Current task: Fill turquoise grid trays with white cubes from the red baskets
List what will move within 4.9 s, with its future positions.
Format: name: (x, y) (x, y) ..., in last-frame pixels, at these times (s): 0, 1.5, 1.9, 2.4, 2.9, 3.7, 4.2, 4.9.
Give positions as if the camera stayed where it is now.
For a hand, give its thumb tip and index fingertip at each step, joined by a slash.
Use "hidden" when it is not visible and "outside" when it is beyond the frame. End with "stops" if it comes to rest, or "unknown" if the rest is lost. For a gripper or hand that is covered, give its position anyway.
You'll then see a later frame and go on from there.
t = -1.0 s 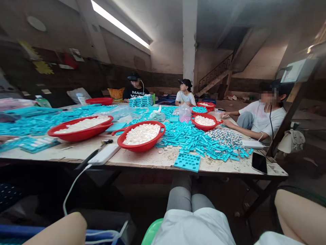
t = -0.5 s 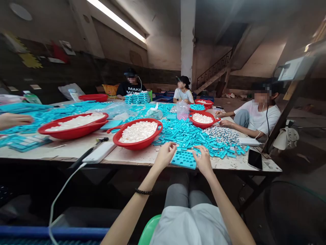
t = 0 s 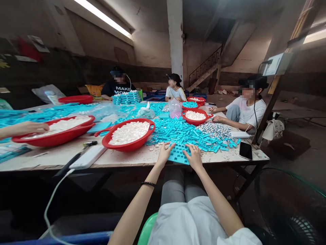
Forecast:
turquoise grid tray: (179, 154) (183, 150) (184, 145) (186, 145) stops
left hand: (174, 143)/(172, 142) (175, 144)/(175, 144) (181, 151)/(182, 146) (181, 154)/(183, 147) (182, 153)/(183, 146) (181, 154)/(183, 147) (185, 152)/(184, 146) (184, 151)/(184, 146)
right hand: (184, 150)/(185, 144) (189, 145)/(191, 141) (182, 148)/(183, 148) (180, 153)/(184, 149) stops

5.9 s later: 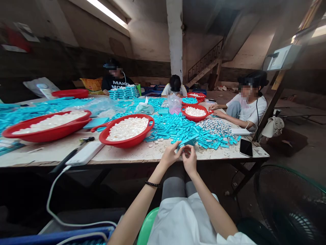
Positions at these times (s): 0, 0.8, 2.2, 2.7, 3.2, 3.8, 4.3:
turquoise grid tray: (187, 142) (185, 150) (182, 152) stops
left hand: (183, 147)/(183, 143) (180, 153)/(182, 147) (177, 144)/(177, 143) (180, 145)/(179, 145) (179, 144)/(179, 144) (175, 141)/(177, 142) (173, 141)/(173, 145)
right hand: (184, 152)/(184, 147) (183, 151)/(181, 146) (176, 143)/(172, 142) (177, 140)/(175, 139) (177, 143)/(175, 142) (175, 144)/(175, 141) (174, 143)/(176, 144)

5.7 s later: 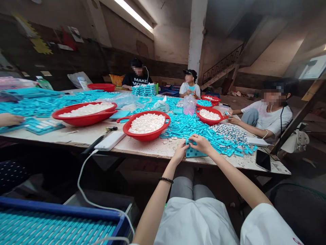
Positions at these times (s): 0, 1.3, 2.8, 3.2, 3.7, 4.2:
small turquoise piece with white insert: hidden (192, 140) (203, 166) (206, 167) (193, 146) (192, 143)
right hand: (190, 143)/(188, 141) (193, 140)/(193, 137) (206, 174)/(198, 157) (214, 172)/(199, 160) (193, 147)/(196, 144) (192, 144)/(194, 142)

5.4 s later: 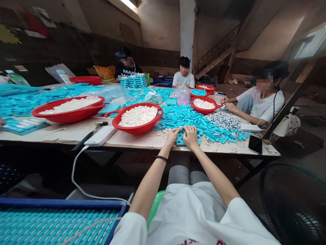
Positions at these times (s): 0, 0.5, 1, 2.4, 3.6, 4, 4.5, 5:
left hand: (182, 128)/(182, 132) (184, 128)/(185, 131) (182, 127)/(184, 131) (180, 128)/(182, 133) (185, 142)/(186, 133) (184, 138)/(186, 134) (183, 131)/(182, 130) (183, 133)/(183, 132)
right hand: (185, 132)/(181, 128) (182, 129)/(183, 131) (181, 130)/(186, 130) (181, 130)/(184, 132) (191, 139)/(183, 136) (191, 139)/(183, 133) (190, 138)/(184, 131) (183, 135)/(181, 132)

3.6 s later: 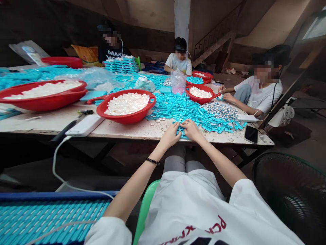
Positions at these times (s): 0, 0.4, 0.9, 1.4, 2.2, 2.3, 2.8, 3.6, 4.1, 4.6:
small turquoise piece with white insert: (180, 125) (180, 125) (179, 119) (176, 122) (177, 122) (176, 122) (177, 122) (176, 122) (174, 121) (171, 117)
left hand: (180, 132)/(181, 123) (179, 128)/(181, 124) (178, 121)/(177, 119) (178, 122)/(178, 122) (178, 122)/(179, 126) (177, 122)/(178, 126) (176, 122)/(176, 126) (176, 122)/(177, 125) (175, 120)/(176, 122) (171, 116)/(173, 116)
right hand: (186, 129)/(178, 126) (187, 129)/(178, 123) (185, 128)/(179, 121) (178, 125)/(176, 122) (178, 126)/(178, 124) (177, 125)/(178, 124) (177, 125)/(177, 124) (177, 126)/(178, 124) (185, 122)/(183, 121) (183, 99)/(184, 97)

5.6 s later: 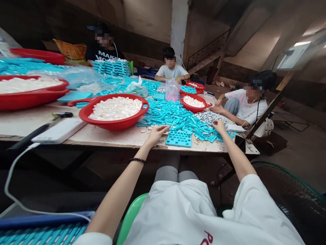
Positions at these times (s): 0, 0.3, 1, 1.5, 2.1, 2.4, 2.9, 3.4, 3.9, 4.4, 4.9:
small turquoise piece with white insert: (169, 127) (170, 129) (167, 127) (168, 128) (169, 130) (169, 131) (169, 130) (171, 131) (171, 131) (171, 132) (171, 134)
left hand: (170, 127)/(170, 127) (172, 132)/(171, 127) (169, 128)/(167, 125) (170, 130)/(169, 125) (171, 131)/(170, 127) (171, 131)/(170, 127) (171, 131)/(170, 127) (172, 132)/(171, 128) (171, 133)/(173, 130) (171, 134)/(172, 132) (169, 137)/(173, 133)
right hand: (212, 125)/(212, 124) (210, 121)/(210, 119) (173, 132)/(171, 131) (171, 133)/(170, 133) (170, 134)/(169, 134) (170, 134)/(169, 135) (171, 134)/(169, 135) (173, 133)/(170, 133) (173, 133)/(169, 130) (173, 134)/(170, 133) (173, 135)/(168, 134)

